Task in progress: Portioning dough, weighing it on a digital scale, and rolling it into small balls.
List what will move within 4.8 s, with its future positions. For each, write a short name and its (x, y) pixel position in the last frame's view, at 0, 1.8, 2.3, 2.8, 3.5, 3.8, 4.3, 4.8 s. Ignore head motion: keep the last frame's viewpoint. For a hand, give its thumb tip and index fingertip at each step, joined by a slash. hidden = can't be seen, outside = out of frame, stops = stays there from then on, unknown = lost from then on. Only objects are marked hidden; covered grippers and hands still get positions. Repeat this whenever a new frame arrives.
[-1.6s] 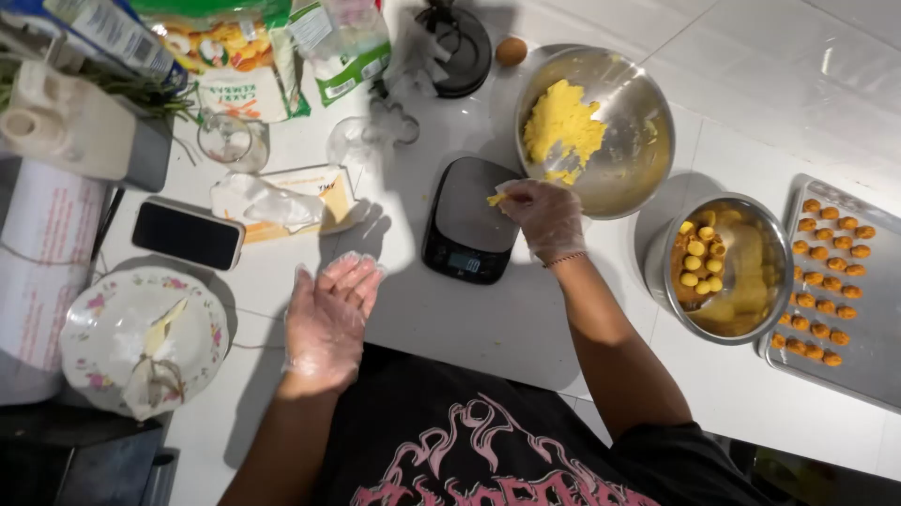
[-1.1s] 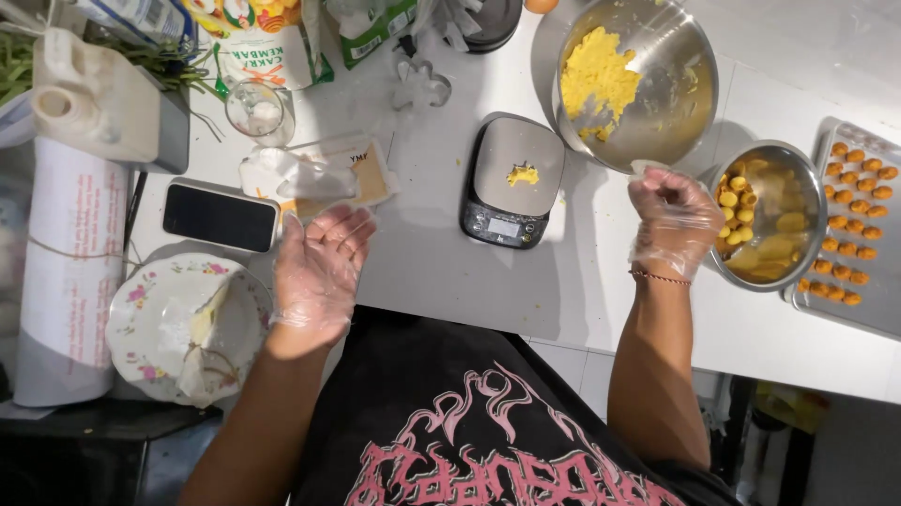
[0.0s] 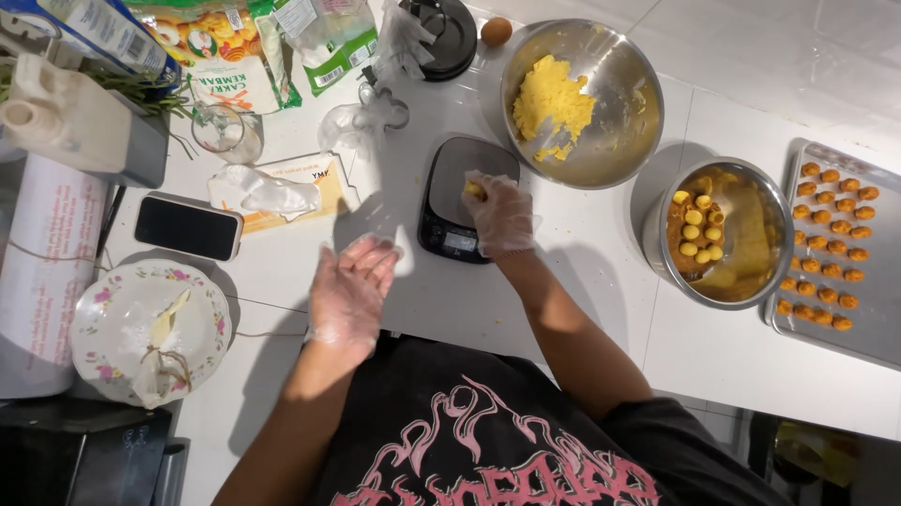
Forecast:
small yellow dough piece: (474, 188) hidden hidden hidden hidden hidden (625, 298) hidden
left hand: (319, 248)/(372, 236) (593, 228)/(673, 244) (600, 274)/(660, 279) (625, 295)/(652, 293) (603, 266)/(621, 244) (620, 237)/(673, 236) (565, 244)/(618, 256) (466, 270)/(506, 253)
right hand: (464, 195)/(469, 177) (576, 359)/(603, 274) (719, 273)/(624, 244) (664, 290)/(698, 268) (572, 269)/(632, 204) (647, 274)/(615, 219) (643, 277)/(609, 280) (778, 213)/(773, 237)

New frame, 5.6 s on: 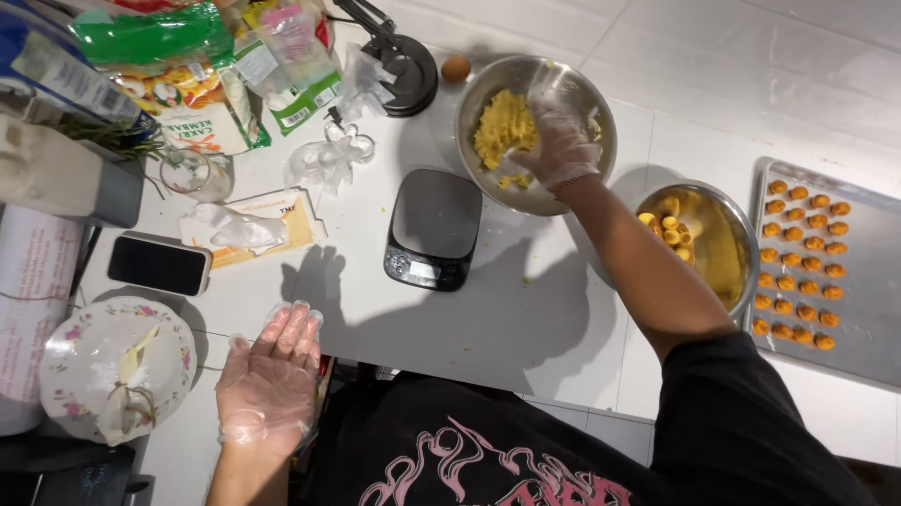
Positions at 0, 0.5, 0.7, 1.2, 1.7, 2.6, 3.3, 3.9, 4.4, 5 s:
small yellow dough piece: hidden hidden hidden (518, 121) (549, 175) (429, 210) (442, 209) (433, 215) (402, 223) (403, 224)
left hand: (239, 335)/(285, 313) (179, 348)/(227, 323) (186, 339)/(233, 314) (189, 331)/(234, 308) (196, 301)/(246, 285) (161, 315)/(209, 299) (161, 333)/(206, 313) (169, 332)/(213, 313) (169, 330)/(214, 311) (186, 325)/(232, 307)
right hand: (511, 161)/(528, 92) (490, 177)/(506, 121) (498, 175)/(498, 150) (528, 121)/(529, 106) (582, 139)/(560, 163) (494, 168)/(491, 159) (458, 210)/(451, 198) (452, 217)/(455, 212) (554, 137)/(552, 127) (424, 223)/(424, 199)

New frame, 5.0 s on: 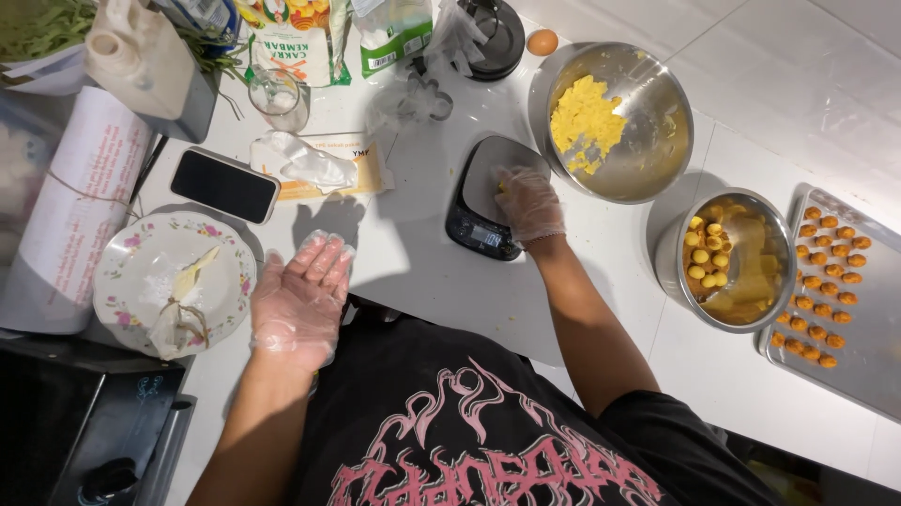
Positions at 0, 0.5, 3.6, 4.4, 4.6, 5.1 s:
small yellow dough piece: (501, 186) (522, 254) hidden hidden hidden hidden
left hand: (273, 251)/(320, 241) (504, 195)/(547, 205) (685, 280)/(739, 282) (642, 295)/(672, 287) (642, 287)/(656, 281) (621, 252)/(632, 257)
right hand: (496, 192)/(501, 168) (517, 250)/(521, 240) (715, 307)/(784, 293) (750, 273)/(709, 253) (704, 326)/(695, 281) (764, 274)/(755, 305)

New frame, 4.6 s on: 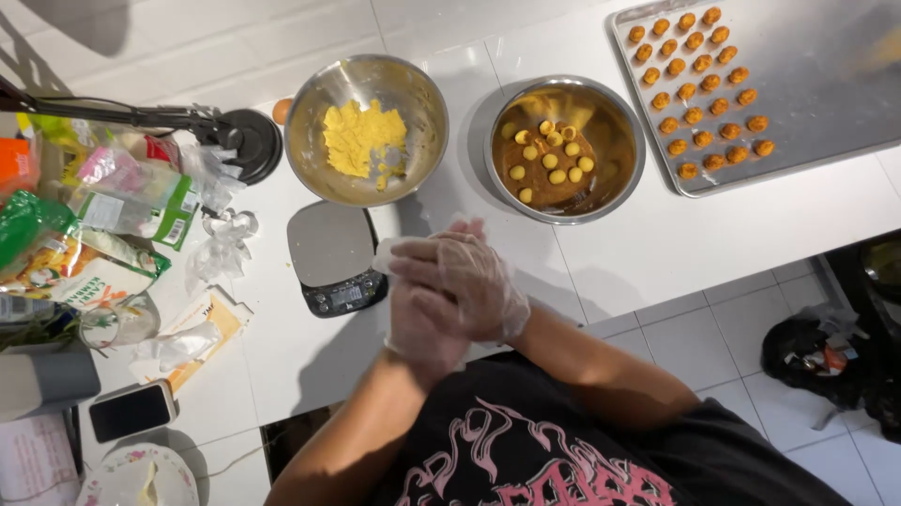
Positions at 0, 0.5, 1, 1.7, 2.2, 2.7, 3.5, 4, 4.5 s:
small yellow dough piece: hidden hidden hidden hidden hidden (345, 125) (319, 149) (340, 153) (313, 182)
left hand: (421, 274)/(449, 251) (358, 272)/(394, 256) (221, 389)/(249, 364) (121, 489)/(140, 456) (110, 477)/(132, 450) (114, 437)/(144, 410) (95, 444)/(122, 422) (108, 444)/(139, 419) (112, 443)/(148, 413)
right hand: (418, 303)/(394, 266) (547, 165)/(554, 200) (489, 124)/(501, 126) (378, 187)/(349, 134) (354, 129)/(356, 111) (346, 108)/(343, 119) (323, 128)/(319, 136) (335, 129)/(334, 119) (313, 159)/(313, 163)

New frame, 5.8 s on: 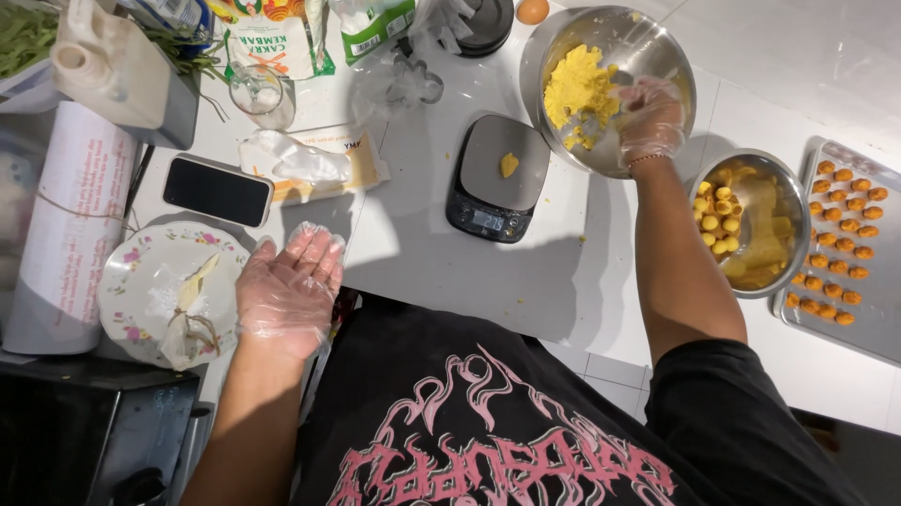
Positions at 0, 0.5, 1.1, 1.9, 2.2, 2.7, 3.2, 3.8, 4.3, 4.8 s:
small yellow dough piece: (508, 164) (508, 164) (508, 164) (509, 172) (514, 173) (514, 173) (509, 175) (520, 163) (556, 145) (506, 178)
left hand: (266, 243)/(307, 234) (271, 251)/(310, 243) (251, 289)/(286, 276) (249, 297)/(285, 284) (251, 296)/(289, 281) (256, 294)/(294, 276) (243, 301)/(281, 287) (251, 287)/(288, 274) stops
right hand: (631, 118)/(629, 95) (592, 115)/(584, 113) (534, 131)/(528, 124) (511, 166)/(511, 166) (538, 143)/(543, 133) (628, 105)/(631, 85) (505, 178)/(501, 165) (523, 164)/(523, 154) (564, 148)/(564, 130) (539, 159)/(545, 151)

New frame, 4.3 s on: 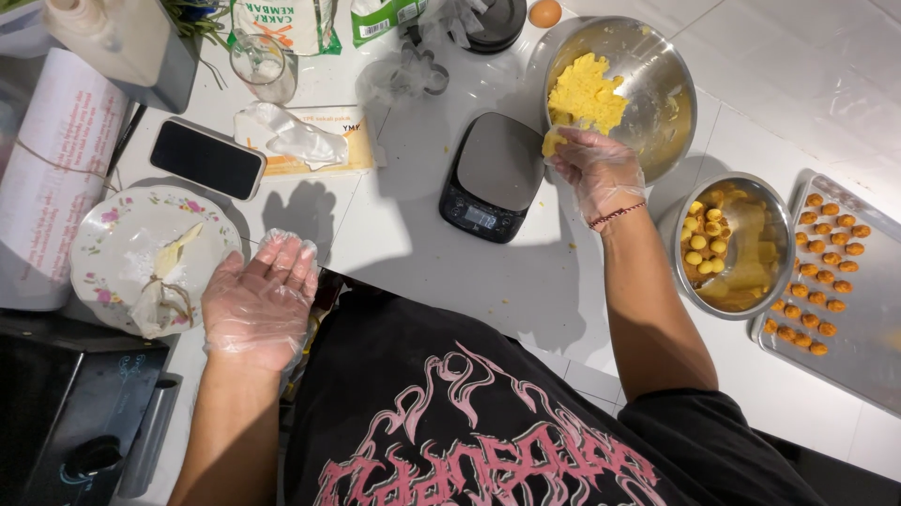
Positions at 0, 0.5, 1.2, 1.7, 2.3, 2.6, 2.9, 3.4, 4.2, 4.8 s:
small yellow dough piece: (552, 142) (499, 172) (499, 172) (494, 173) (501, 172) (501, 172) (501, 172) (498, 171) (673, 120) (644, 131)
right hand: (559, 146)/(562, 128) (534, 155)/(541, 148) (531, 155)/(521, 136) (495, 173)/(499, 168) (655, 93)/(657, 75) (623, 116)/(622, 105) (541, 149)/(536, 145) (494, 175)/(496, 169) (671, 132)/(692, 109) (648, 141)/(662, 133)

